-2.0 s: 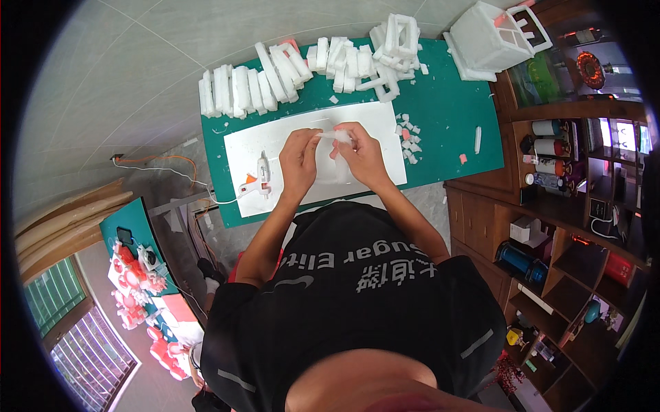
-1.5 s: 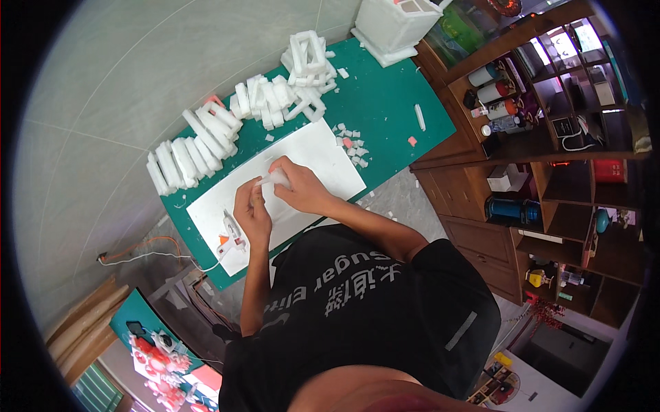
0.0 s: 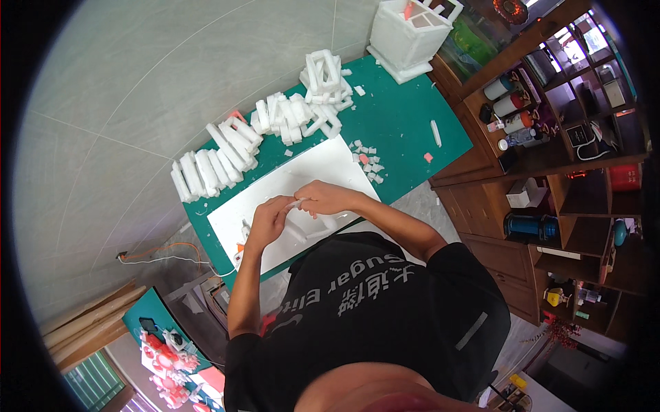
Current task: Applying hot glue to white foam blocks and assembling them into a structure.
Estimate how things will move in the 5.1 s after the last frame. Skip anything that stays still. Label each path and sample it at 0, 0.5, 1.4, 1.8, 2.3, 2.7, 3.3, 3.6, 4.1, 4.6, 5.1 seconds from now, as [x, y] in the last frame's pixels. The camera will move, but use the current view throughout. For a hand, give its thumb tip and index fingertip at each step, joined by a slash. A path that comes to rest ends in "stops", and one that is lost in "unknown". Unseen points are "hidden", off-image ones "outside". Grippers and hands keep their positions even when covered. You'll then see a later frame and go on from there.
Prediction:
white foam frame: [307, 220] [300, 174] [302, 179] [365, 145] [303, 192] [308, 199] [315, 196] [295, 208] [296, 219] [299, 220] [374, 146]
left hand: [287, 205]/[293, 199] [280, 181]/[255, 158] [294, 192]/[288, 186] [263, 201]/[256, 195] [303, 216]/[294, 209] [300, 205]/[303, 184] [261, 177]/[262, 170] [284, 182]/[285, 174] [284, 183]/[282, 178] [284, 185]/[286, 182] [269, 210]/[267, 205]
right hand: [302, 203]/[303, 207] [312, 155]/[307, 139] [306, 188]/[307, 189] [356, 160]/[354, 161] [313, 192]/[312, 177] [317, 200]/[313, 190] [327, 193]/[313, 177] [307, 207]/[303, 196] [308, 224]/[302, 210] [317, 218]/[308, 207] [370, 158]/[369, 158]

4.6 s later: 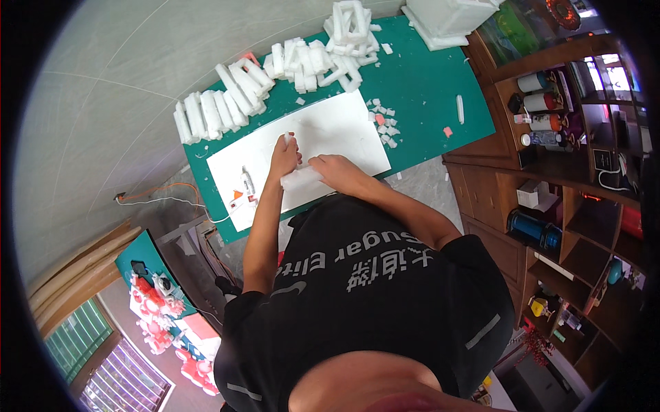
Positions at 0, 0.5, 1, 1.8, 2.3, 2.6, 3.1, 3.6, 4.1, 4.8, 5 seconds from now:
white foam frame: [300, 178] [392, 110] [386, 108] [438, 106] [452, 109] stops
white foam frame: [350, 23] [350, 23] [350, 23] [350, 23] [350, 23] [350, 23] [350, 18] [307, 156] [300, 190] [302, 202] [306, 205]
left hand: [290, 138]/[292, 135] [271, 162]/[270, 157] [289, 161]/[287, 154] [315, 151]/[306, 138] [285, 182]/[278, 171] [282, 176]/[281, 168] [277, 187]/[280, 181] [300, 148]/[295, 136] [308, 167]/[307, 157] [302, 180]/[302, 172] [294, 180]/[294, 175]
right hand: [320, 177]/[312, 164] [385, 121]/[384, 121] [379, 118]/[386, 111] [428, 115]/[435, 110] [450, 108]/[466, 107] [412, 92]/[423, 82] [357, 31]/[368, 29] [327, 166]/[325, 145] [312, 166]/[306, 152] [305, 177]/[303, 167] [298, 179]/[302, 173]

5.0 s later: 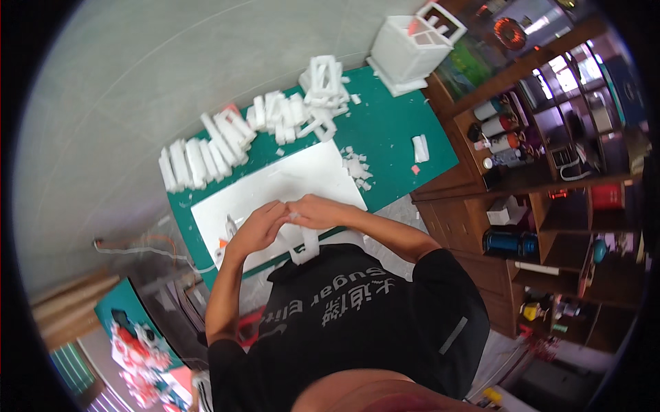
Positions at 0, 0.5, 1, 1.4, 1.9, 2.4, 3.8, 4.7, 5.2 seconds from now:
white foam frame: [301, 239] [277, 215] [306, 184] [293, 175] [310, 183] [174, 195] [320, 206] [274, 168] [252, 192]
left hand: [286, 219]/[286, 214] [259, 200]/[259, 189] [295, 204]/[292, 195] [303, 192]/[299, 185] [318, 201]/[308, 202] [222, 199]/[220, 203] [308, 198]/[307, 192] [273, 168]/[279, 172] [259, 190]/[261, 195]
right hand: [288, 219]/[290, 214] [280, 193]/[289, 190] [315, 163]/[324, 162] [302, 186]/[306, 189] [330, 186]/[331, 190] [438, 162]/[439, 169] [334, 201]/[332, 197] [301, 212]/[309, 207] [361, 166]/[366, 155]

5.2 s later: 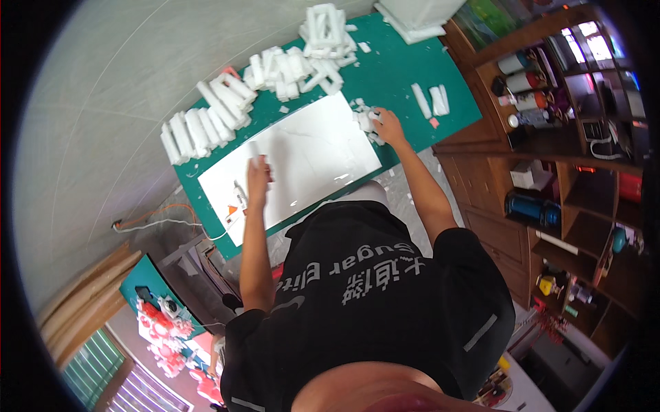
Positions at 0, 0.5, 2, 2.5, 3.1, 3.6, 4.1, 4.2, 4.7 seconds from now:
white foam frame: [256, 157] [314, 136] hidden hidden hidden hidden hidden hidden hidden
long white foam frame: [326, 29] [326, 29] [328, 25] [302, 73] [295, 200] [265, 195] [274, 154] [273, 158] [287, 122]
left hand: [261, 154]/[265, 158] [315, 139]/[315, 129] [290, 164]/[290, 156] [261, 155]/[240, 142] [316, 178]/[310, 166] [228, 158]/[231, 155] [242, 136]/[242, 130] [247, 137]/[237, 125] [286, 153]/[283, 157]
right hand: [372, 119]/[377, 107] [321, 145]/[318, 143] [341, 48]/[350, 38] [324, 100]/[327, 80] [316, 175]/[299, 160] [326, 147]/[319, 105] [306, 154]/[306, 141] [301, 158]/[301, 146] [306, 151]/[314, 139]

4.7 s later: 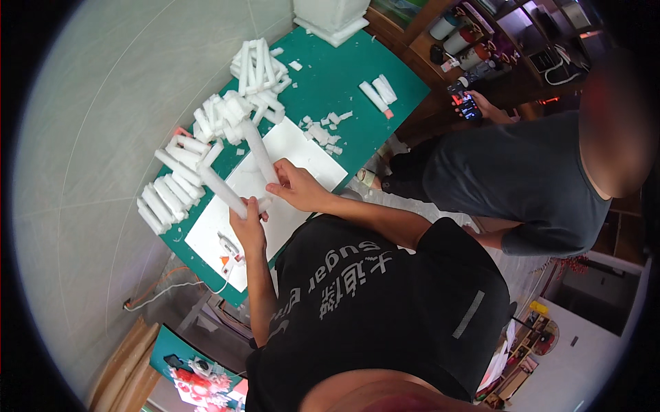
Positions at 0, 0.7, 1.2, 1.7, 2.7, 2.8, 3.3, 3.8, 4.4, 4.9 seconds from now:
long white foam frame: [237, 170] [241, 192] [236, 187] [244, 181] [240, 203] [239, 203] [236, 205] [264, 206] [268, 223] [275, 239]
left hand: [251, 195]/[250, 200] [262, 206]/[262, 206] [255, 202]/[254, 203] [262, 197]/[260, 198] [261, 216]/[259, 219] [260, 216]/[257, 219] [256, 217]/[254, 220] [276, 220]/[267, 214] [265, 217]/[261, 203] [266, 238]/[262, 229]
right hand: [269, 187]/[273, 173] [564, 306]/[587, 304] [551, 379]/[568, 360] [545, 373]/[576, 332] [418, 160]/[413, 147] [405, 154]/[398, 141] unknown

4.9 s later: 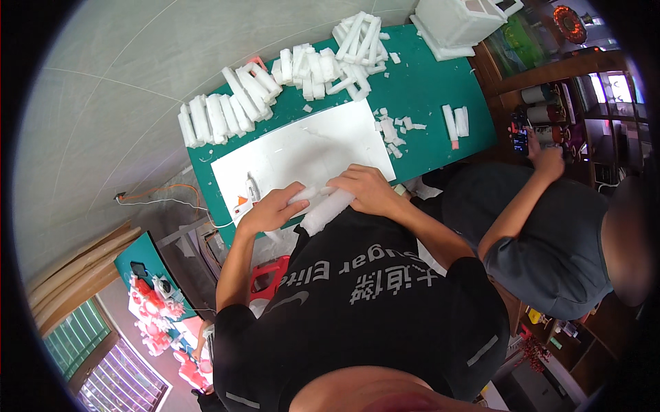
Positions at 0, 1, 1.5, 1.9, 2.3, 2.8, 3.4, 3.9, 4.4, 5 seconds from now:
long white foam frame: [309, 206] [308, 151] [308, 145] [208, 139] [317, 145] [310, 152] [362, 144] [457, 116] [431, 112] [443, 112]
left hand: [303, 200]/[301, 189] [310, 150]/[310, 156] [306, 152]/[304, 157] [223, 149]/[223, 150] [315, 166]/[312, 154] [311, 173]/[311, 162] [355, 180]/[350, 155] [305, 193]/[302, 182] [306, 187]/[306, 180] [299, 194]/[299, 188]
right hand: [354, 191]/[336, 179] [321, 192]/[313, 188] [317, 189]/[308, 183] [339, 190]/[330, 180] [361, 156]/[354, 151] [396, 131]/[397, 125] [357, 159]/[353, 152] [450, 125]/[465, 117] [428, 133]/[432, 123] [436, 133]/[439, 126]

